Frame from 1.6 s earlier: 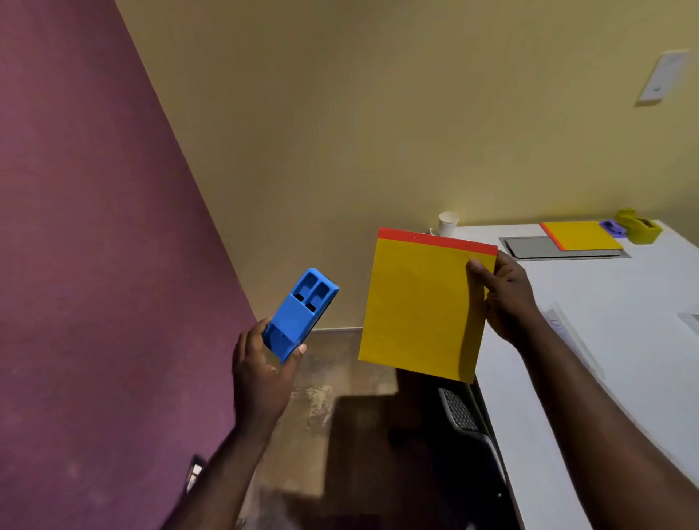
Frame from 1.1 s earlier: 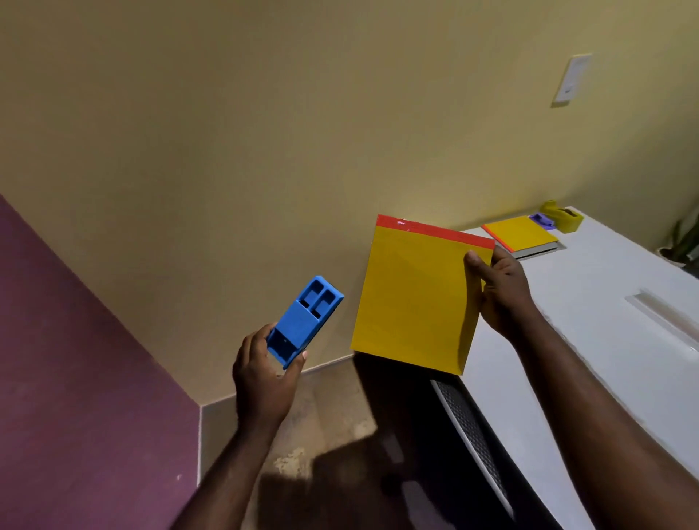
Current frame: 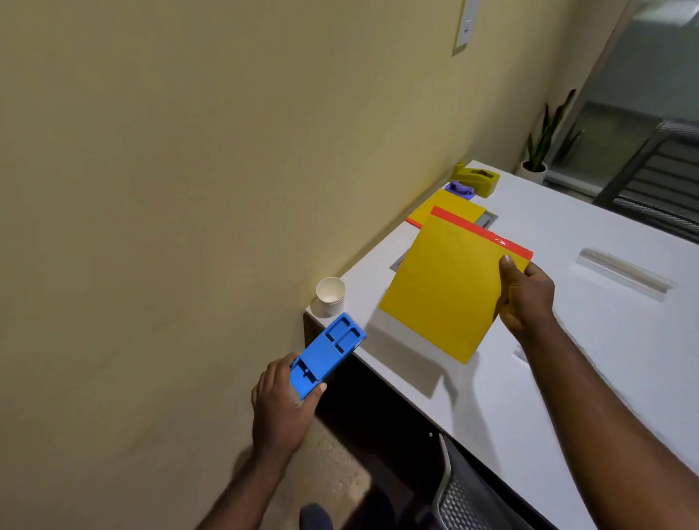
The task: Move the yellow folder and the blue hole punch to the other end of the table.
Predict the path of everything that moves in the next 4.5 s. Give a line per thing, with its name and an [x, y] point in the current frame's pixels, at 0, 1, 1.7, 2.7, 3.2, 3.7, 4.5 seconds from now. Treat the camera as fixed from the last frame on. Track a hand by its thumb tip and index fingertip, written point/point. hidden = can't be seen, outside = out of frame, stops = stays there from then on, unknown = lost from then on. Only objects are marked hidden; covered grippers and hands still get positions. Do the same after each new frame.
yellow folder with red spine: [454, 284] [415, 262] [404, 261] [403, 253] stops
blue hole punch: [325, 354] [369, 321] [371, 321] [384, 312] [395, 310] [380, 279] [366, 275]
left hand: [322, 387]/[298, 357] [365, 341]/[351, 319] [366, 338]/[350, 319] [379, 329]/[365, 310] [385, 325]/[373, 298] [366, 346]/[344, 322] [361, 349]/[334, 325]
right hand: [504, 262]/[499, 258] [448, 255]/[446, 249] [437, 256]/[448, 256] [421, 259]/[425, 246] [411, 314]/[403, 295] [382, 294]/[395, 280] [366, 289]/[384, 275]

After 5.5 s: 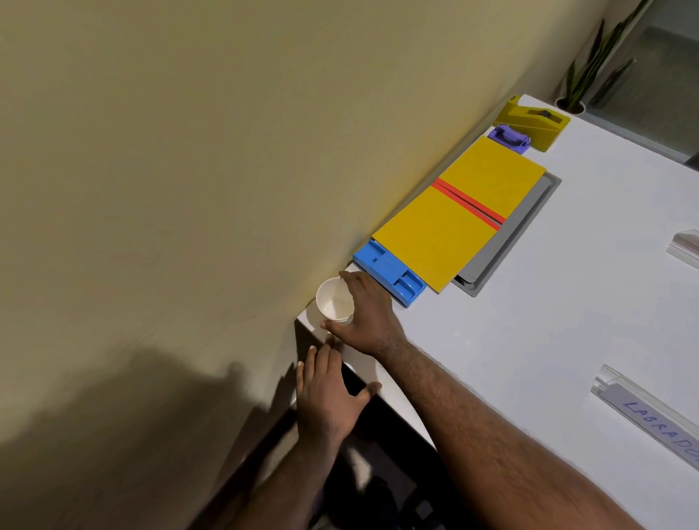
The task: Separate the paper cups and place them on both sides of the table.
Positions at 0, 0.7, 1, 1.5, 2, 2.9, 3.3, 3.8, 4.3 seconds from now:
white paper cup: [335, 299] [442, 318] [591, 378] hidden hidden hidden outside outside outside
white paper cup: [335, 306] [437, 327] [575, 390] hidden hidden hidden hidden outside outside
left hand: [379, 379]/[332, 342] [411, 380]/[376, 311] [559, 450]/[524, 324] unknown
right hand: [320, 323]/[342, 273] [404, 339]/[454, 285] [536, 403]/[629, 343] unknown

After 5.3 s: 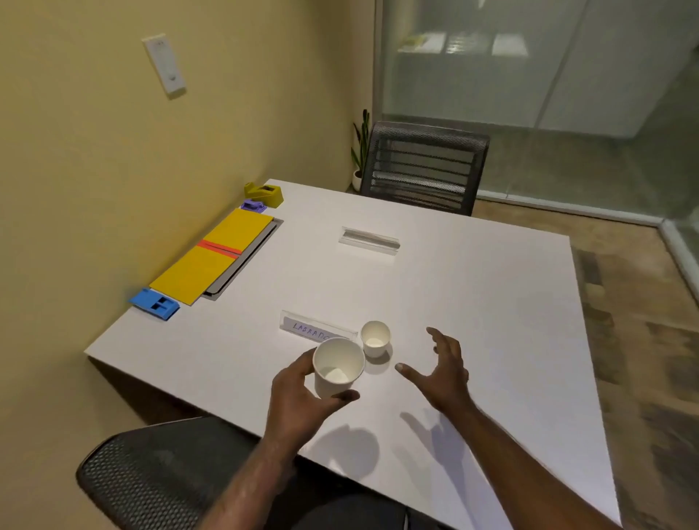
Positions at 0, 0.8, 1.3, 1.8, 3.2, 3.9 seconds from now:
white paper cup: [337, 366] outside outside outside [655, 164] [575, 135]
left hand: [363, 399]/[339, 350] outside outside outside [662, 173]/[635, 168] [580, 143]/[560, 140]
right hand: [395, 367]/[425, 331] outside outside outside [665, 164]/[646, 152] [591, 132]/[565, 129]

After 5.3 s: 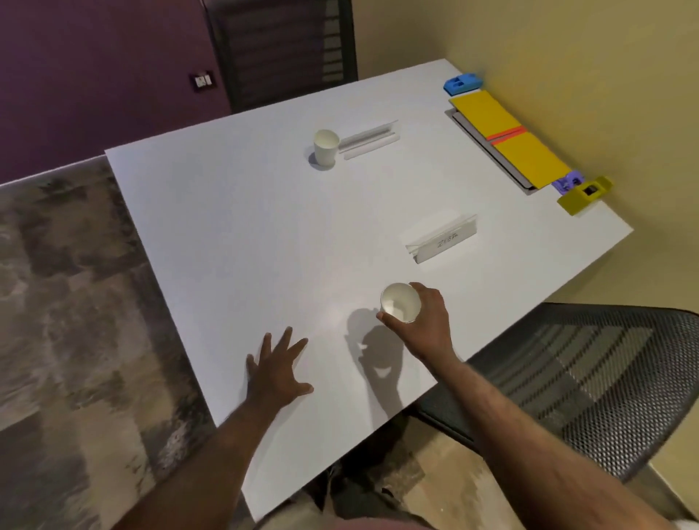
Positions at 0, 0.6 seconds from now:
white paper cup: [400, 305] [401, 253]
right hand: [378, 311]/[409, 283] [385, 262]/[409, 242]

